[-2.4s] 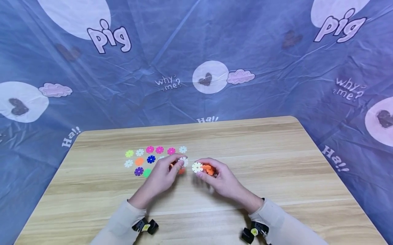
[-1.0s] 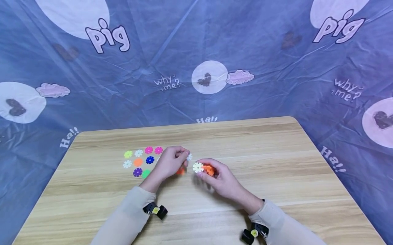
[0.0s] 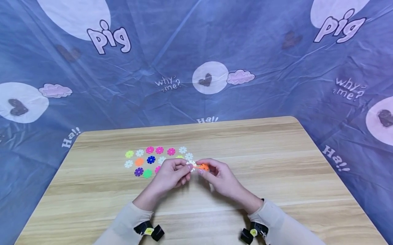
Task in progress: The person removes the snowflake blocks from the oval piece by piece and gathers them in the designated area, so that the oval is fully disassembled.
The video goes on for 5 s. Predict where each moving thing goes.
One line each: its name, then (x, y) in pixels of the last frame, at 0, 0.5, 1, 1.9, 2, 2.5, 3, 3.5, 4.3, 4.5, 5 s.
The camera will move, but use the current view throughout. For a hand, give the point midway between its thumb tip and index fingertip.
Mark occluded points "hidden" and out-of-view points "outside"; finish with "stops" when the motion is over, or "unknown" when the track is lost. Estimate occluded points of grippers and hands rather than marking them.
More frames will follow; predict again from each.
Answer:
white snowflake block: (192, 165) (190, 166) (188, 167) (173, 172) (170, 173) (166, 176) (169, 178) hidden hidden hidden hidden
orange snowflake block: (199, 166) (198, 166) (198, 167) (201, 167) (200, 167) (200, 168) (199, 169) (197, 169) (189, 170) stops
orange snowflake block: (204, 167) (203, 167) (203, 168) (207, 167) (206, 167) (206, 168) (204, 169) (202, 170) (196, 171) stops
left hand: (196, 170) (195, 170) (193, 171) (175, 170) (172, 172) (168, 176) (171, 176) (182, 173) (188, 173) (190, 174) (192, 174)

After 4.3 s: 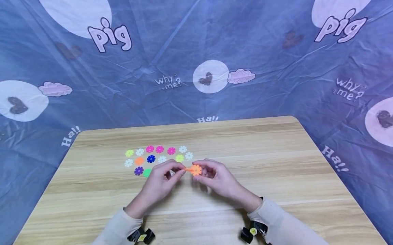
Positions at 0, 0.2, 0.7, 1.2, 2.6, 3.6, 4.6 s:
orange snowflake block: (196, 170) (194, 171) (194, 171) (195, 168) (207, 165) (208, 164) (201, 160)
left hand: (188, 173) (191, 173) (192, 173) (192, 169) (197, 169) stops
right hand: (197, 173) (196, 173) (196, 174) (197, 171) (208, 167) (211, 167) (202, 162)

